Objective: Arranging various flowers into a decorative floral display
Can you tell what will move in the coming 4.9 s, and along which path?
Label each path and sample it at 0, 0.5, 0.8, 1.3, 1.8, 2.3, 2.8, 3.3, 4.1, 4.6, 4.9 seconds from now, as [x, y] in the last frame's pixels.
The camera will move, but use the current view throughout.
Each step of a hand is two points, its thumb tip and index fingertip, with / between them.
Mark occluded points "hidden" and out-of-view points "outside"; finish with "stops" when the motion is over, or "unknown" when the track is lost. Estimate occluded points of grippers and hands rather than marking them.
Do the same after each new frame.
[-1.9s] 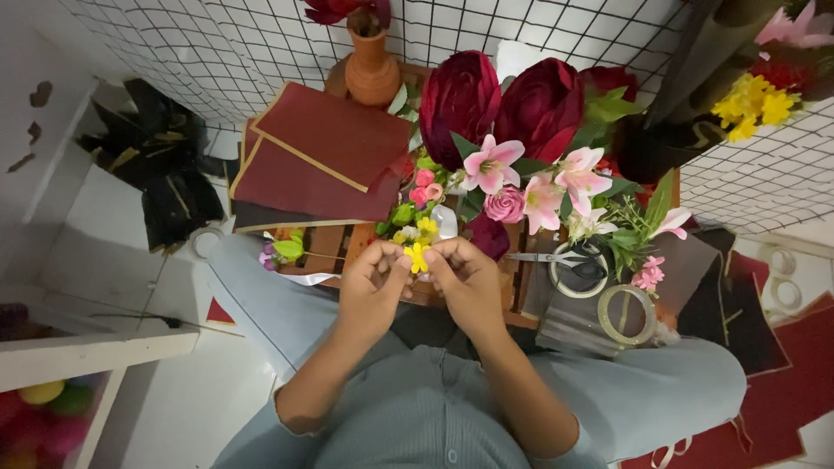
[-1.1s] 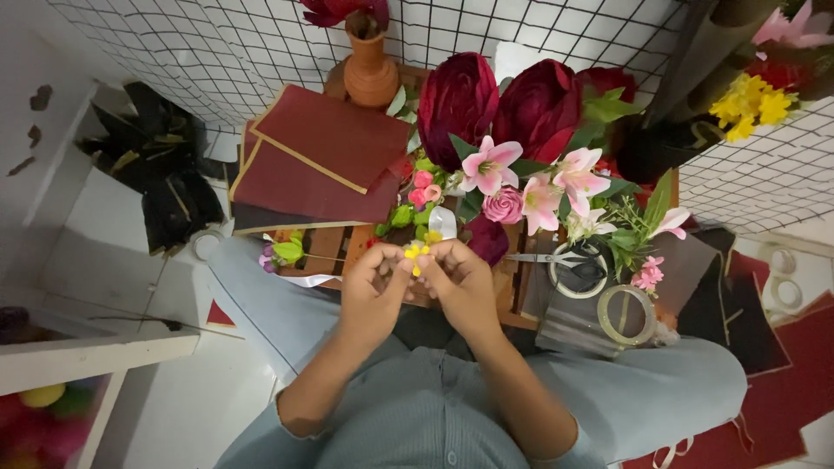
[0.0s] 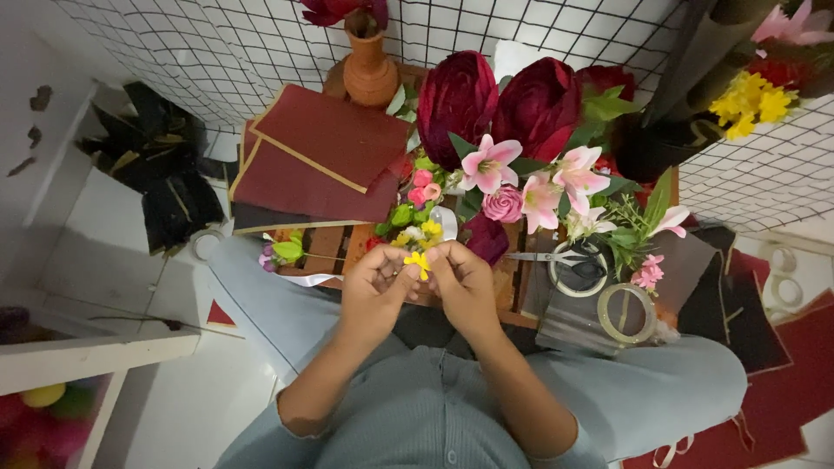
left hand: [416, 266]/[415, 259] [402, 255]/[403, 255] [389, 247]/[402, 252] [390, 245]/[394, 246] [403, 250]/[406, 255] [406, 258]/[406, 264] [405, 261]/[405, 266] [398, 260]/[400, 269] [409, 258]/[408, 251] [397, 253]/[395, 244] [414, 264]/[414, 257]
right hand: [434, 251]/[427, 271] [414, 261]/[416, 264] [416, 262]/[418, 268] [415, 268]/[415, 271] [416, 269]/[418, 274] [418, 268]/[418, 273] [423, 265]/[423, 271] [424, 263]/[423, 268] [425, 259]/[423, 265] [424, 268]/[422, 276] [415, 265]/[415, 269]

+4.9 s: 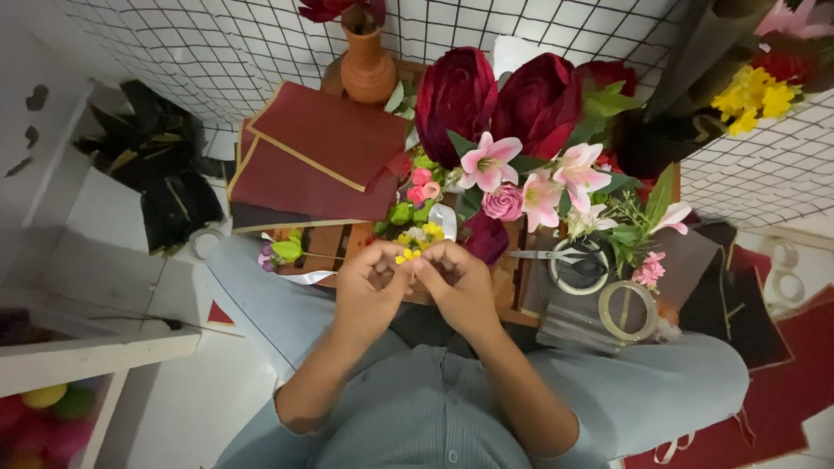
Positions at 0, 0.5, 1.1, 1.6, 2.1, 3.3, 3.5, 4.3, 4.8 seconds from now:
yellow and white artificial flower sprig: [414, 244] [416, 248] [419, 249] [421, 250] [417, 255] [419, 252] [422, 245] [410, 232] [397, 227]
left hand: [412, 263]/[413, 255] [409, 267]/[412, 257] [416, 270]/[413, 262] [420, 273]/[416, 260] [400, 257]/[403, 258] [397, 253]/[399, 258] [402, 256]/[410, 274] [389, 263]/[388, 252] [403, 265]/[398, 248]
right hand: [413, 263]/[414, 267] [432, 254]/[432, 260] [435, 248]/[434, 253] [423, 258]/[422, 271] [424, 257]/[421, 269] [434, 247]/[427, 259] [437, 246]/[426, 260] [455, 238]/[446, 242] [428, 252]/[428, 237]

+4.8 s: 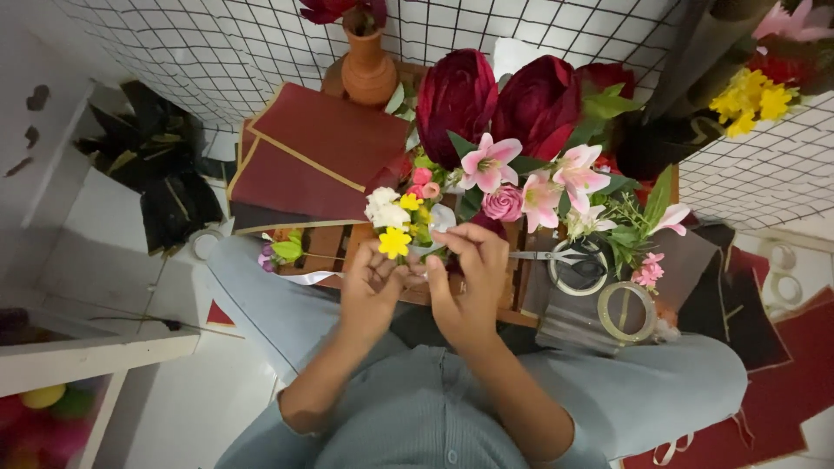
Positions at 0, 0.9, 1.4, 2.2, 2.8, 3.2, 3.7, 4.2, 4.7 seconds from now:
yellow and white artificial flower sprig: [399, 227] [404, 230] [401, 230] [401, 230] [410, 232] [415, 239] [409, 235] stops
left hand: [404, 265]/[399, 248] [415, 278]/[408, 255] [411, 255]/[414, 264] [395, 256]/[404, 260] [415, 263]/[420, 274] [418, 268]/[427, 275] [415, 261]/[422, 268] [411, 260]/[420, 263] [405, 254]/[415, 258]
right hand: [430, 252]/[430, 237] [420, 263]/[424, 267] [417, 266]/[420, 271] [414, 260]/[414, 268] [419, 259]/[420, 262] [440, 247]/[430, 270] [422, 254]/[423, 263] [446, 241]/[436, 276] [435, 247]/[426, 260]

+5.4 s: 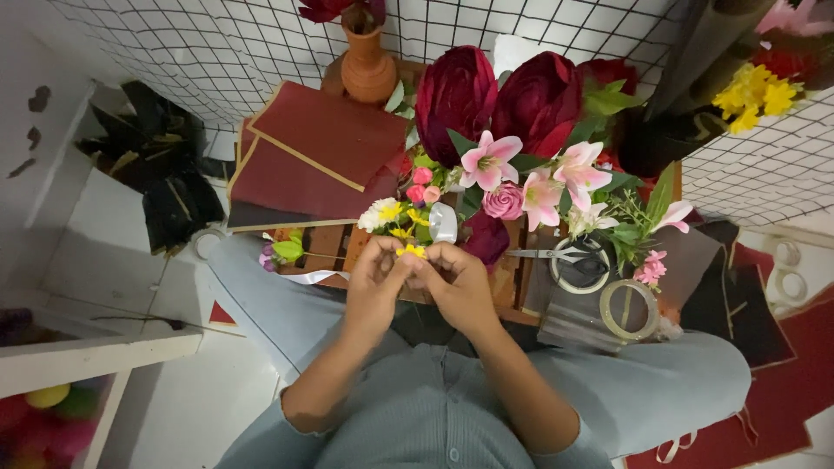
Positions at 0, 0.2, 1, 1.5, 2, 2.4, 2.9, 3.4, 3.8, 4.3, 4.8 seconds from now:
left hand: [410, 252]/[406, 255] [391, 250]/[396, 256] [391, 253]/[398, 260] [408, 253]/[407, 254] [406, 255]/[403, 257] [393, 248]/[400, 259] [409, 256]/[416, 267] [402, 254]/[411, 265] [395, 254]/[406, 262] stops
right hand: [413, 262]/[413, 268] [413, 262]/[412, 266] [415, 263]/[413, 269] [413, 261]/[411, 267] [417, 262]/[417, 266] [419, 266]/[420, 275] [424, 254]/[423, 266] [412, 261]/[418, 268] [432, 245]/[421, 268] [420, 259]/[417, 270] [412, 264]/[413, 277]

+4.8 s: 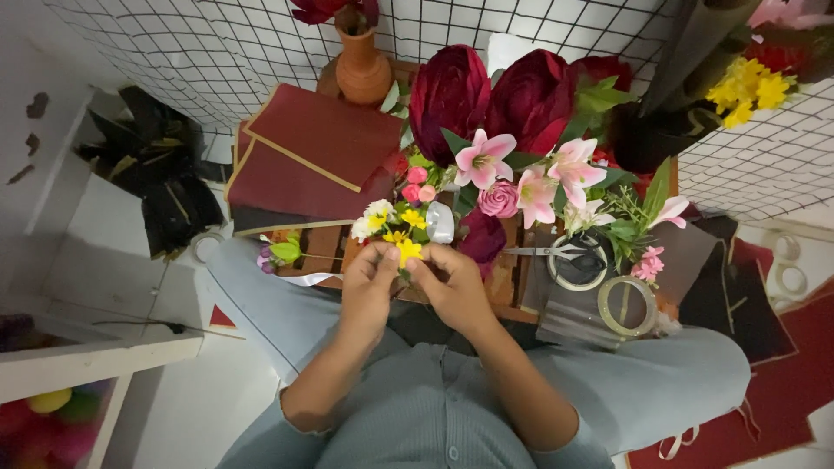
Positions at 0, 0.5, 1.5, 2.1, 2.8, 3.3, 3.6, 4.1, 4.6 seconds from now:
left hand: [389, 251]/[399, 258] [406, 253]/[409, 265] [415, 254]/[410, 250] [406, 244]/[411, 241] [412, 248]/[414, 251] [409, 250]/[415, 257] [403, 247]/[409, 256] [397, 244]/[404, 249] [388, 239]/[398, 244]
right hand: [410, 264]/[412, 276] [421, 261]/[419, 275] [417, 260]/[418, 276] [422, 260]/[421, 275] [418, 260]/[421, 262] [431, 251]/[426, 269] [423, 257]/[419, 266] [411, 258]/[411, 265] [418, 256]/[415, 270]

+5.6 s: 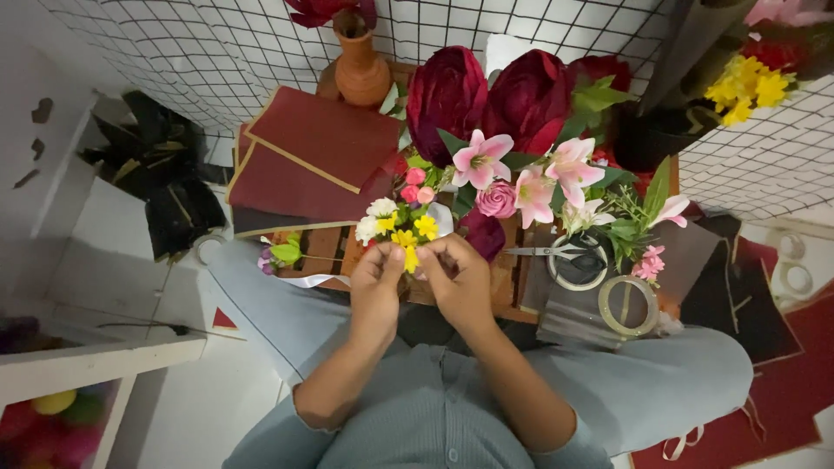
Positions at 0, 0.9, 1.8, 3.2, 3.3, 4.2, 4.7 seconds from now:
left hand: [395, 246]/[405, 256] [396, 244]/[405, 252] [383, 242]/[392, 247] [413, 261]/[411, 262] [413, 263]/[410, 264] [409, 268]/[408, 268] [411, 256]/[409, 258]

